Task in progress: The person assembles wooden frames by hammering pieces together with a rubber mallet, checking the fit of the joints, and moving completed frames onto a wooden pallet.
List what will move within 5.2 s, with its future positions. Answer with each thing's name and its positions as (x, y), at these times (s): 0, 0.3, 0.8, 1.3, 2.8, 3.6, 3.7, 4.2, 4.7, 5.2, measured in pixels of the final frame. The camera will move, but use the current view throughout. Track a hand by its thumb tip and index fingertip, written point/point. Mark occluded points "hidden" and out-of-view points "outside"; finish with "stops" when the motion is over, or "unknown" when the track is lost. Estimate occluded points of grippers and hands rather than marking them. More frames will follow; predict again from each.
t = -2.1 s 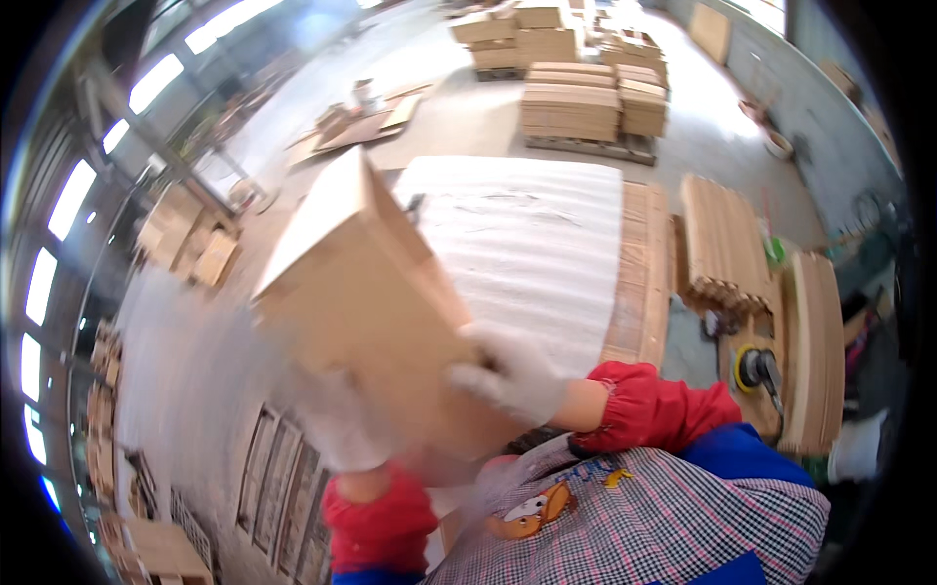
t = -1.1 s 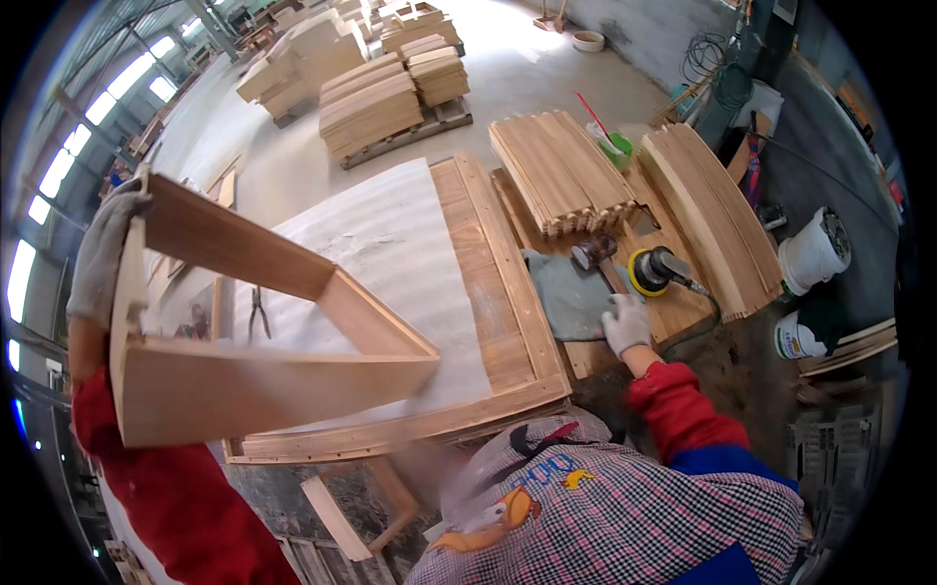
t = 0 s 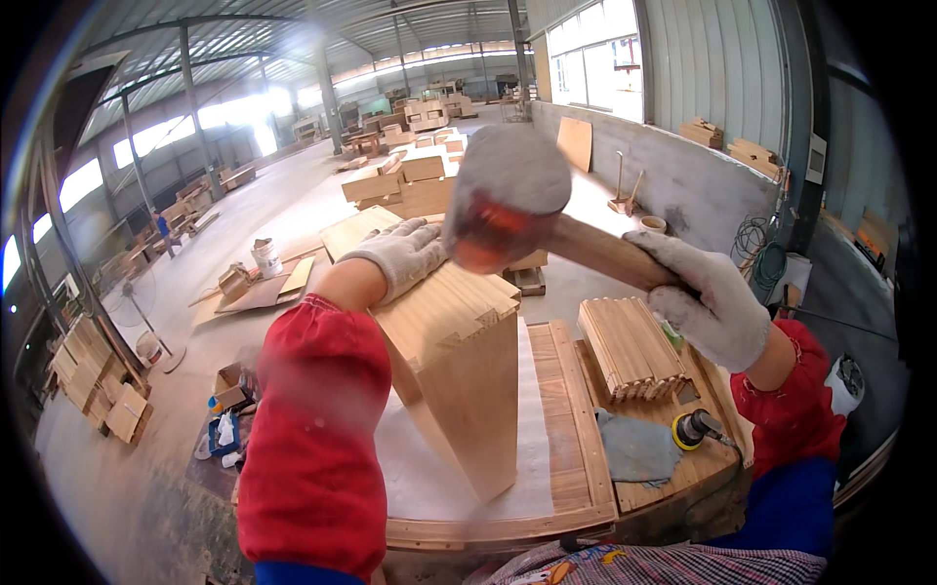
rectangular wooden frame: (439, 344) (444, 341) (442, 339) (439, 341) (440, 346) (448, 374) (452, 366) (448, 342) (445, 347) (428, 327)
rubber mallet with wooden handle: (564, 234) (564, 236) (566, 276) (597, 218) (542, 247) (481, 309) (486, 291) (563, 226) (554, 272) (516, 353)
left hand: (436, 258)/(445, 241) (434, 264)/(443, 245) (438, 251)/(447, 236) (426, 261)/(439, 244) (424, 264)/(433, 239) (458, 261)/(448, 245) (461, 260)/(451, 243) (443, 252)/(433, 238) (436, 242)/(428, 227) (414, 259)/(418, 255)
right hand: (654, 301)/(637, 243) (660, 311)/(645, 253) (655, 337)/(642, 279) (669, 314)/(657, 259) (625, 341)/(608, 279) (600, 363)/(574, 303) (603, 345)/(580, 283) (629, 337)/(616, 275) (637, 335)/(613, 291) (558, 384)/(544, 369)

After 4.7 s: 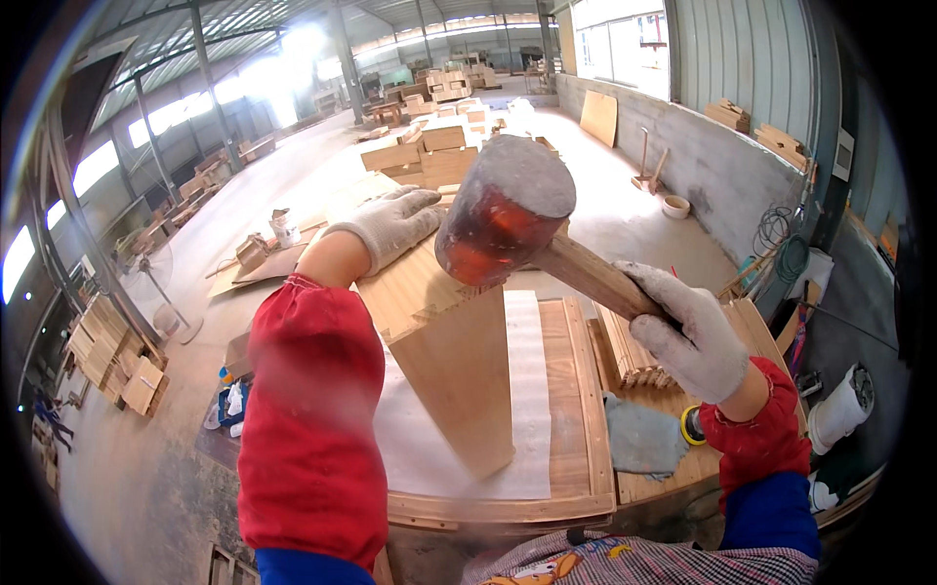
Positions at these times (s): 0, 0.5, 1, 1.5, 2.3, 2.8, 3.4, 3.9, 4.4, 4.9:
rectangular wooden frame: (444, 322) (423, 302) (420, 301) (436, 304) (446, 321) (422, 343) (495, 387) (515, 390) (494, 377) (516, 373)
rubber mallet with wooden handle: (553, 249) (528, 324) (513, 328) (617, 393) (603, 489) stops
left hand: (436, 212)/(430, 196) (410, 230)/(416, 225) (417, 231)/(424, 222) (445, 308)/(457, 244) (421, 228)/(420, 208) (509, 266)/(457, 235) (313, 175)/(324, 170) (378, 144)/(334, 171) (348, 156)/(326, 170) (335, 215)/(311, 183)
right hand: (643, 326)/(621, 274) (562, 368)/(550, 350) (530, 340)/(500, 344) (637, 442)/(634, 430) (642, 422)/(646, 401) (625, 372)/(631, 282) (691, 481)/(701, 407) (696, 495)/(703, 431) (701, 491)/(720, 351) (748, 386)/(727, 331)

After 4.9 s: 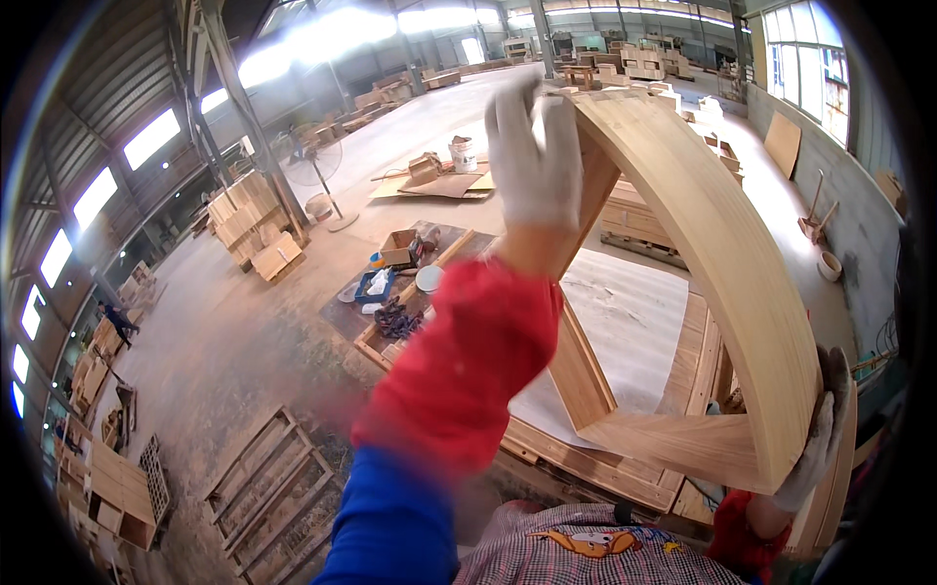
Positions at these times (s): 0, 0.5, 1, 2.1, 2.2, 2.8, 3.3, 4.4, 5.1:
rectangular wooden frame: (681, 292) (595, 257) (609, 242) (551, 306) (541, 318) (543, 311) (583, 307) (522, 301) (551, 252)
rubber mallet with wooden handle: (705, 437) (705, 437) (705, 437) (705, 437) (705, 437) (705, 437) (705, 437) (705, 437) (728, 461)
left hand: (578, 123)/(557, 96) (629, 396)/(628, 382) (520, 184)/(538, 175) (414, 338)/(446, 372) (403, 340)/(435, 373) (359, 285)/(363, 237) (339, 253)/(341, 238) (352, 243)/(380, 227) (400, 187)/(411, 169)
right hand: (832, 401)/(832, 346) (749, 376)/(733, 330) (747, 404)/(734, 394) (722, 395)/(765, 324) (714, 399)/(758, 326) (737, 409)/(752, 323) (744, 303)/(734, 231) (757, 251)/(745, 227) (726, 490)/(735, 485)

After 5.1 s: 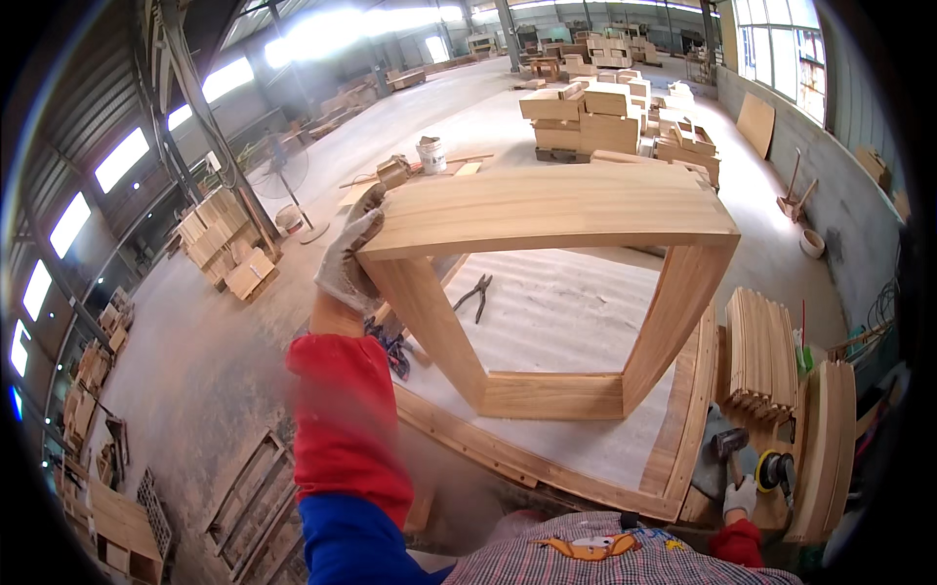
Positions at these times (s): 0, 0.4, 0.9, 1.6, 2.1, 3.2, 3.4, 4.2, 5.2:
rectangular wooden frame: (549, 278) (550, 277) (539, 272) (542, 269) (540, 258) (538, 262) (538, 265) (519, 268) (514, 229)
rubber mallet with wooden handle: (733, 458) (651, 441) (485, 264) (482, 286) (497, 311) (476, 289) (497, 322) (612, 435) (505, 329)
left hand: (371, 216)/(382, 191) (384, 210)/(381, 181) (384, 209)/(383, 183) (381, 198)/(381, 178) (379, 197)/(385, 176) (367, 210)/(381, 187) (365, 217)/(379, 191) (356, 180)/(366, 179) (404, 243)/(399, 231)
right hand: (733, 488)/(742, 482) (661, 481)/(659, 477) (486, 289)/(484, 277) (487, 305)/(488, 313) (488, 306)/(491, 318) (483, 310)/(481, 309) (495, 338)/(498, 340) (641, 471)/(629, 452) (515, 347)/(515, 347)

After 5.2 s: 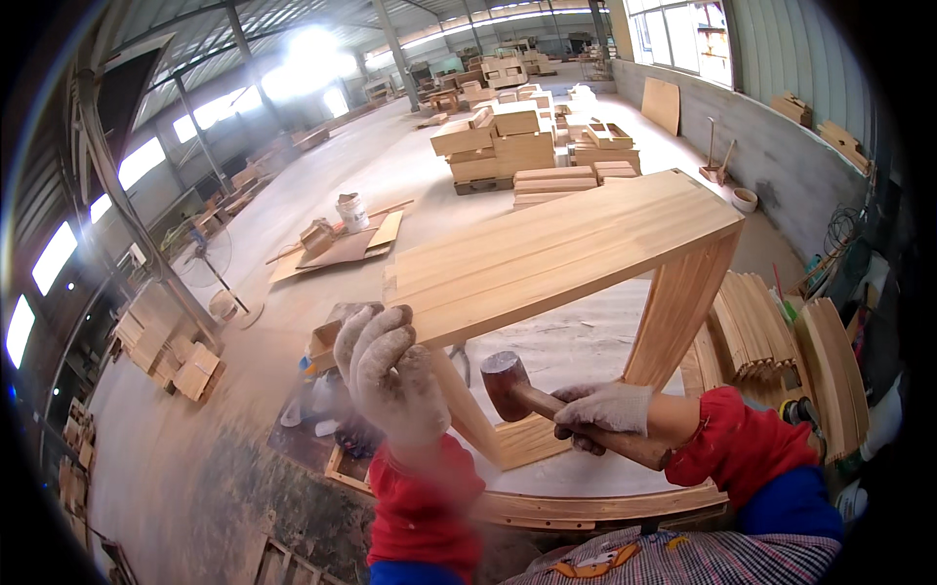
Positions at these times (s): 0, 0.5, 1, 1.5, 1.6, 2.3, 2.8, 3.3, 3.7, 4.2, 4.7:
rectangular wooden frame: (564, 300) (558, 300) (558, 297) (554, 291) (551, 286) (484, 294) (560, 267) (610, 395) (617, 417) (625, 423) (626, 417)
rubber mallet with wooden handle: (537, 401) (517, 350) (516, 353) (621, 442) (666, 445) (766, 417) stops
left hand: (422, 349)/(406, 332) (420, 351)/(407, 333) (414, 353)/(401, 334) (387, 316)/(369, 272) (368, 260)/(380, 226) (350, 350)/(366, 349) (425, 320)/(455, 330) (638, 450)/(618, 453) (636, 495)/(628, 478) (618, 503)/(616, 491) (638, 502)/(638, 490)
right hand: (557, 417)/(549, 415) (553, 380)/(527, 356) (566, 395)/(536, 354) (663, 478)/(648, 437) (702, 488)/(691, 454) (761, 458)/(771, 436) (743, 420)/(746, 398) (745, 437)/(723, 441) (718, 449)/(718, 432) (738, 446)/(738, 431) (750, 452)/(742, 449)

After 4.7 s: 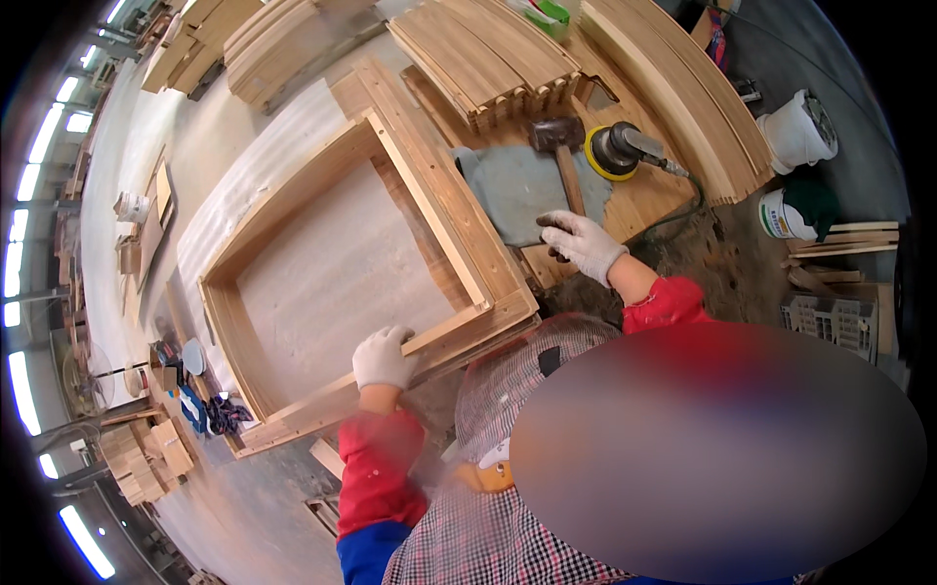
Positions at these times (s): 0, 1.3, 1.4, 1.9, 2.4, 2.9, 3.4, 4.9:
rectangular wooden frame: (344, 266) (130, 366) (144, 336) (171, 324) (227, 317) (331, 288) (334, 283) (341, 268)
right hand: (545, 235)/(539, 226) (398, 328)/(400, 326) (403, 338)/(407, 341) (404, 336)/(407, 340) (429, 275)/(433, 256) (480, 242)/(486, 218) (504, 218)/(517, 195) (590, 208)/(602, 193)

